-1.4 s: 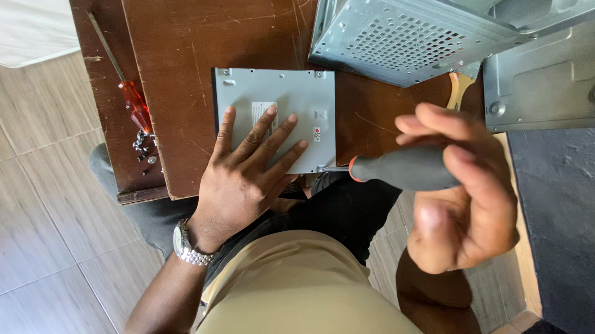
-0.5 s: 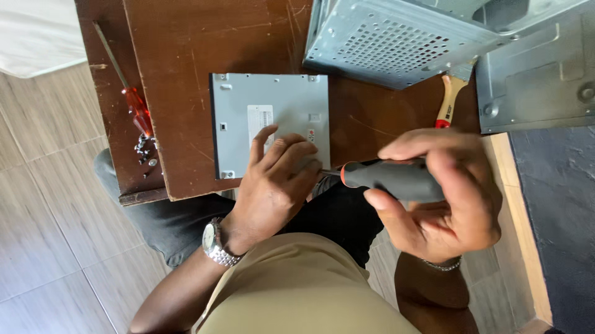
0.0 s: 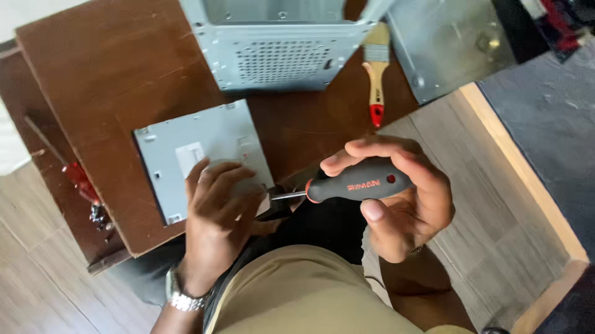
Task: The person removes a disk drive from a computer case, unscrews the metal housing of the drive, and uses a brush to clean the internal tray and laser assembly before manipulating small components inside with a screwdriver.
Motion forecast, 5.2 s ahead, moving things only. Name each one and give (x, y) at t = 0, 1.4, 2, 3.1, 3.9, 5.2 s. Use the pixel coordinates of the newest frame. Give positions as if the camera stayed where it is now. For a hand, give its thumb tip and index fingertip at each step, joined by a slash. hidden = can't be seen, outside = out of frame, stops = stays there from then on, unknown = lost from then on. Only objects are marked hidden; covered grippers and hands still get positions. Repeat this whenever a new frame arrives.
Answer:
black-handled screwdriver: (349, 183) (358, 174) (349, 174) (259, 110) (234, 149) (217, 145)
grey metal drive cover: (205, 160) (205, 160) (197, 183) (195, 195) (197, 195) (200, 197)
optical disk drive body: (202, 161) (202, 161) (200, 183) (199, 194) stops
left hand: (258, 192)/(259, 194) (175, 209)/(158, 191) (265, 212)/(221, 141) (253, 235)/(223, 163) (257, 235)/(226, 160) (257, 237)/(227, 162)
right hand: (372, 200)/(394, 158) (382, 181)/(423, 140) (361, 178)/(397, 147) (258, 101)/(273, 61) (231, 162)/(222, 119) (193, 171)/(188, 119)

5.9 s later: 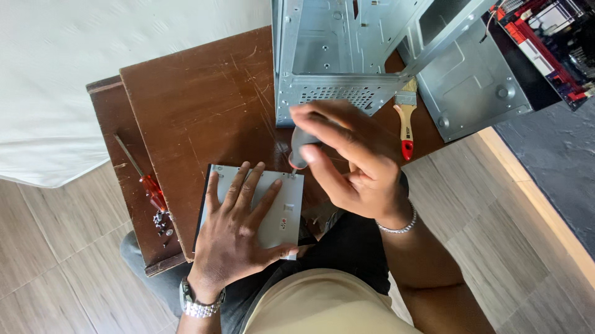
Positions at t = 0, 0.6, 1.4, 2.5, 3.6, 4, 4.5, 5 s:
black-handled screwdriver: (303, 148) (311, 151) (352, 145) (376, 164) (405, 179) (375, 186) (267, 174) (226, 176)
grey metal drive cover: (251, 213) (253, 211) (250, 214) (250, 214) (258, 214) (280, 201) (291, 208) (287, 207)
optical disk drive body: (248, 213) (250, 211) (248, 214) (248, 214) (256, 214) (278, 202) (288, 209) (284, 207)
left hand: (304, 250)/(281, 181) (304, 251)/(281, 180) (287, 174)/(288, 172) (287, 173)/(291, 169) (257, 268)/(214, 208) (296, 240)/(241, 209) (301, 254)/(244, 203) (297, 252)/(238, 201)
right hand: (309, 144)/(301, 118) (325, 152)/(303, 117) (358, 154)/(367, 124) (400, 174)/(435, 151) (434, 182)/(471, 155) (406, 191)/(447, 164) (274, 174)/(280, 147) (233, 187)/(231, 157)

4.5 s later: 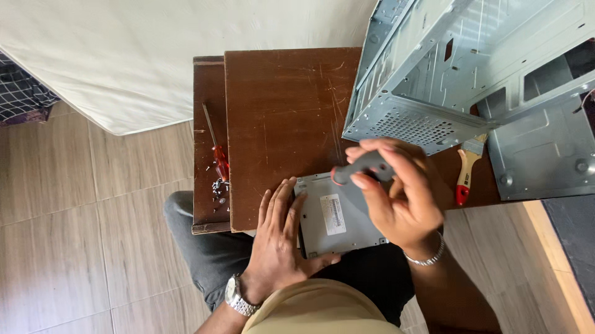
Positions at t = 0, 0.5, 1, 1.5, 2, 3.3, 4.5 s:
black-handled screwdriver: (358, 171) (321, 161) (309, 152) (310, 148) (315, 149) (316, 148) (463, 198)
left hand: (341, 257)/(305, 194) (339, 254)/(301, 191) (337, 255)/(302, 190) (338, 253)/(301, 191) (339, 252)/(300, 190) (339, 253)/(302, 192) (287, 185)/(299, 185)
right hand: (361, 173)/(382, 150) (322, 173)/(335, 146) (315, 155)/(308, 131) (310, 149)/(311, 124) (304, 153)/(316, 128) (303, 148)/(310, 121) (477, 212)/(519, 205)

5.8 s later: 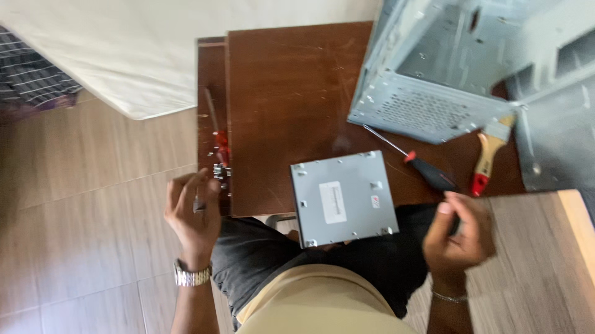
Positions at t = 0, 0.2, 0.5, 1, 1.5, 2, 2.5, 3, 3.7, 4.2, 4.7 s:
black-handled screwdriver: (418, 164) (418, 164) (418, 164) (418, 164) (439, 186) (371, 233) (359, 219) (331, 220) (323, 209) stops
grey metal drive cover: (345, 199) (345, 199) (342, 203) (340, 200) (336, 176) stops
optical disk drive body: (343, 199) (343, 199) (340, 203) (338, 199) (333, 176) (333, 171) stops
left hand: (213, 179)/(207, 171) (313, 263)/(278, 183) (314, 263)/(294, 169) (311, 252)/(289, 163) (324, 235)/(284, 155) (318, 223)/(297, 160) stops
right hand: (452, 205)/(449, 198) (402, 210)/(398, 199) (375, 233)/(389, 210) (419, 200)/(429, 188) (456, 208)/(483, 198) (406, 261)/(424, 237) (392, 245)/(403, 220) (331, 237)/(350, 224) (366, 228)/(343, 207) (360, 231)/(342, 203) (366, 233)/(350, 202)

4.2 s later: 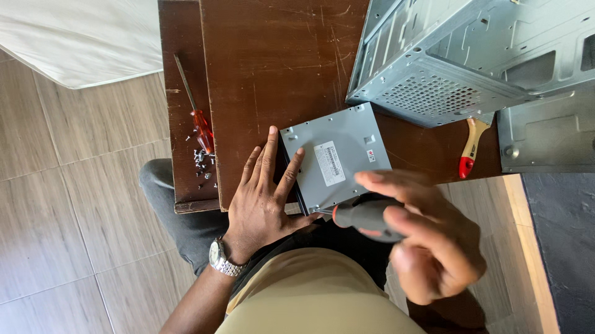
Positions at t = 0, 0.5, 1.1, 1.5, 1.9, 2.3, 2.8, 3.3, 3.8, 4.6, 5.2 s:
black-handled screwdriver: (363, 217) (368, 217) (377, 216) (396, 215) (469, 206) (483, 190) (430, 162) (421, 154) stops
grey metal drive cover: (337, 159) (337, 159) (337, 159) (337, 159) (337, 159) (337, 159) (337, 159) (337, 159) (337, 159) (328, 179) (366, 173)
optical disk drive body: (334, 160) (334, 160) (334, 160) (334, 160) (334, 160) (334, 160) (334, 160) (334, 160) (334, 160) (325, 181) (298, 181)
left hand: (324, 218)/(302, 148) (324, 219)/(303, 148) (320, 214)/(314, 206) (320, 213)/(323, 214) (320, 210)/(322, 211) (320, 211)/(320, 209) (179, 151)/(178, 154) (181, 146)/(183, 147) (325, 239)/(283, 140) (293, 240)/(268, 142) (285, 237)/(267, 142)
right hand: (407, 242)/(390, 215) (417, 247)/(396, 212) (374, 238)/(402, 210) (404, 225)/(442, 205) (501, 223)/(545, 200) (522, 205)/(558, 196) (444, 179)/(466, 182) (445, 168)/(455, 165) (446, 169)/(460, 161) (354, 233)/(323, 155) (397, 233)/(388, 143)

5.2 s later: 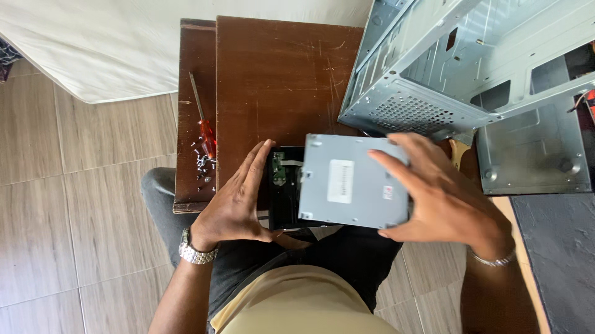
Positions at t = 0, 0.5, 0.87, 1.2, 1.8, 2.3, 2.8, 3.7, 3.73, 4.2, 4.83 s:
grey metal drive cover: (355, 181) (443, 243) (349, 234) (283, 200) (265, 204) (227, 183) (245, 214) (327, 220) (326, 219) (329, 221) (338, 212)
optical disk drive body: (293, 186) (309, 165) (331, 161) (331, 161) (331, 161) (315, 162) (305, 129) stops
wooden paintbrush with red tip: (458, 150) (458, 150) (458, 150) (458, 150) (458, 150) (458, 150) (458, 150) (434, 217) (421, 226) (349, 208) (348, 241)
open metal computer case: (451, 63) (451, 63) (451, 63) (451, 63) (485, 60) (458, 94) stops
left hand: (278, 240)/(266, 146) (279, 210)/(261, 133) (320, 248)/(313, 233) (257, 211)/(253, 193) (236, 217)/(236, 215) (199, 204)/(195, 194) (228, 246)/(208, 216) (315, 244)/(304, 213) (316, 242)/(306, 214) (325, 238)/(323, 212) (325, 239)/(326, 221)
right hand: (384, 239)/(374, 150) (388, 285)/(382, 208) (376, 295)/(354, 229) (491, 154)/(518, 143) (522, 88)/(530, 74) (324, 212)/(340, 192) (387, 169)/(379, 165) (461, 239)/(469, 243) (445, 243)/(459, 246) (343, 217)/(337, 198) (354, 234)/(341, 224)

